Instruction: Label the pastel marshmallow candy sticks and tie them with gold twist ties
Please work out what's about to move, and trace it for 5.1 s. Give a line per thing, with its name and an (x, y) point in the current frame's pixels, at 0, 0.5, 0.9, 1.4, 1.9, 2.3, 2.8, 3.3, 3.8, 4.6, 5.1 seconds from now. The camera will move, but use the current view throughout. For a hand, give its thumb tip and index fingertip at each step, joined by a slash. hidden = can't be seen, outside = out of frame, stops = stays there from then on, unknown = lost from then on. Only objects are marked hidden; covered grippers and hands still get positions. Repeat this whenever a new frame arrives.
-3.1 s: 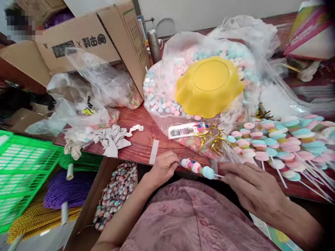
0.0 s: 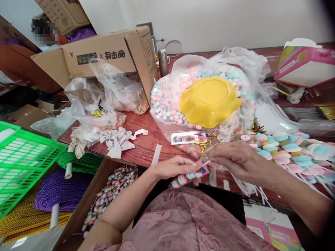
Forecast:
pastel marshmallow candy stick: (188, 177) (182, 171) (189, 184) (176, 191) (186, 180) (193, 187) (171, 170) (180, 165) (183, 165) (183, 165) (187, 174)
printed clear candy wrapper: (191, 176) (184, 169) (189, 182) (176, 191) (174, 183) (173, 177) (171, 170) (181, 163) (183, 165) (189, 161) (193, 170)
gold twist tie: hidden hidden hidden hidden hidden hidden hidden (207, 133) (183, 152) (190, 157) (190, 165)
right hand: (213, 156)/(205, 160) (197, 159)/(195, 152) (196, 159)/(191, 163) (200, 173)/(190, 171) (200, 178)/(189, 174) (199, 181)/(200, 189) (202, 150)/(201, 154) (208, 135)/(208, 135) (190, 154)/(183, 150) (191, 164)/(192, 167) (194, 172)/(196, 178)

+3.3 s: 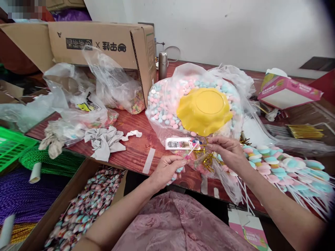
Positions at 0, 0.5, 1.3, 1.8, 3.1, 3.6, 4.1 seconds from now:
pastel marshmallow candy stick: (177, 172) (180, 172) (179, 172) (184, 182) hidden (166, 162) (98, 186)
printed clear candy wrapper: (178, 170) (180, 172) (186, 168) (189, 178) hidden (168, 160) hidden
gold twist tie: (205, 142) (181, 158) (187, 164) (187, 173) hidden hidden hidden
left hand: (188, 160)/(187, 166) (187, 164)/(186, 170) (188, 169)/(188, 175) (194, 181)/(186, 188) unknown
right hand: (207, 144)/(206, 144) (188, 161)/(181, 156) (188, 171)/(188, 175) (190, 180)/(192, 186) unknown

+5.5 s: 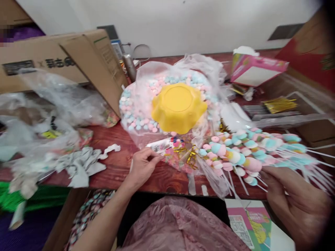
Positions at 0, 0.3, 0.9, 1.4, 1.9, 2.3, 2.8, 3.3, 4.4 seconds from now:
pastel marshmallow candy stick: (237, 158) (188, 166) (178, 180) (174, 189) (168, 188) (168, 186) (167, 187) hidden (162, 185)
printed clear candy wrapper: (161, 149) (162, 167) (166, 177) (166, 188) (163, 187) (165, 185) (164, 188) hidden (163, 184)
left hand: (160, 156)/(157, 161) (162, 169)/(154, 174) (161, 179)/(162, 181) (169, 190)/(165, 188) (176, 200)/(166, 190) (170, 188)/(165, 186) (168, 188)/(164, 187) (168, 192)/(165, 195) (165, 192)/(157, 191)
right hand: (259, 174)/(253, 169) (214, 172)/(207, 169) (207, 183)/(197, 182) (200, 194)/(189, 195) (196, 191)/(184, 191) (194, 190)/(187, 194) (190, 189)/(182, 189) (172, 194)/(168, 194) (188, 176)/(174, 175)

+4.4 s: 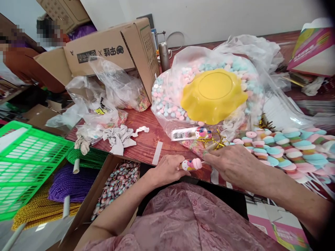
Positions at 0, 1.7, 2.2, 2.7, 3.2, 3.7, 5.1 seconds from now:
pastel marshmallow candy stick: (187, 165) (185, 164) (174, 177) (180, 161) (179, 154) (173, 180) (170, 159)
printed clear candy wrapper: (187, 165) (186, 164) (179, 175) (181, 157) (179, 151) (172, 181) (170, 159)
left hand: (189, 173)/(181, 170) (203, 179)/(190, 170) (191, 160)/(189, 163) (176, 146)/(181, 146) (182, 151)/(190, 155) (189, 165)/(187, 175) (179, 145)/(179, 151)
right hand: (218, 162)/(202, 158) (209, 153)/(204, 159) (207, 159)/(195, 162) (184, 150)/(183, 157) (185, 149)/(178, 148) (197, 163)/(189, 164) (201, 138)/(201, 141)

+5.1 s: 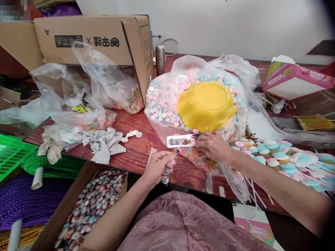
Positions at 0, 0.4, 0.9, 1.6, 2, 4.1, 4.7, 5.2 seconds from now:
pastel marshmallow candy stick: (167, 170) (188, 166) (194, 166) (185, 166) (182, 192) hidden hidden hidden
printed clear candy wrapper: (167, 170) (188, 166) (194, 166) (187, 163) (182, 192) hidden hidden hidden
gold twist tie: hidden (218, 132) (201, 146) (191, 155) (196, 175) hidden hidden hidden
left hand: (178, 155)/(177, 161) (201, 151)/(197, 157) (204, 155)/(201, 165) (193, 158)/(189, 170) (201, 183)/(194, 189) (170, 157)/(172, 153) (185, 143)/(186, 146) (185, 141)/(185, 146)
right hand: (197, 147)/(197, 150) (221, 131)/(219, 132) (203, 154)/(195, 139) (198, 163)/(200, 154) (199, 180)/(198, 187) (200, 180)/(193, 181) (298, 180)/(298, 175) (306, 179)/(298, 177)

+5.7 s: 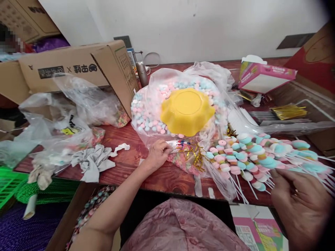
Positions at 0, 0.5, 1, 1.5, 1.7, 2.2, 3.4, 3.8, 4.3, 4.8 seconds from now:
pastel marshmallow candy stick: (233, 164) (203, 169) (195, 172) (193, 182) (187, 178) (183, 189) (180, 187) (177, 190) (180, 185) (182, 193)
printed clear candy wrapper: (174, 145) (175, 168) (173, 171) (179, 180) (176, 176) (174, 188) (173, 188) (173, 189) (175, 185) (174, 192)
left hand: (170, 148)/(170, 152) (170, 172)/(171, 175) (168, 173)/(170, 176) (171, 177)/(173, 180) (172, 178)/(175, 179) (183, 198)/(172, 192) (182, 203)/(173, 192) (183, 199)/(174, 192) (182, 192)/(176, 184) (182, 214)/(171, 198)

